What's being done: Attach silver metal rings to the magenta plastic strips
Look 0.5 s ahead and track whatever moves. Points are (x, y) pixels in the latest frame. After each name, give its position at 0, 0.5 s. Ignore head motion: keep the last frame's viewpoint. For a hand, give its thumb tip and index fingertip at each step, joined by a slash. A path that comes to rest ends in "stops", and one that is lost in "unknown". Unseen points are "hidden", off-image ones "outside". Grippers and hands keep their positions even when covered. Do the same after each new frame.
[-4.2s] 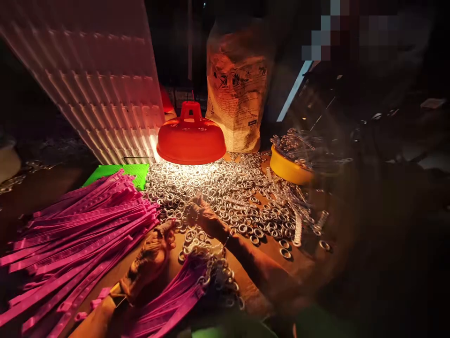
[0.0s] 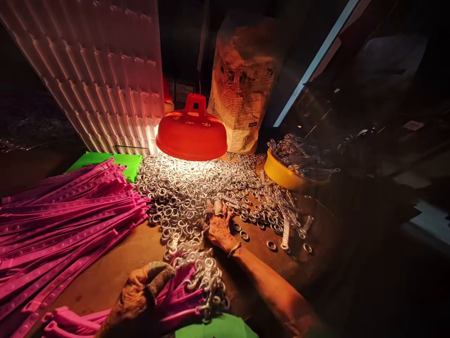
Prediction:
left hand: (174, 268)/(173, 272) (160, 256)/(163, 259)
right hand: (204, 223)/(207, 204) (188, 184)/(187, 181)

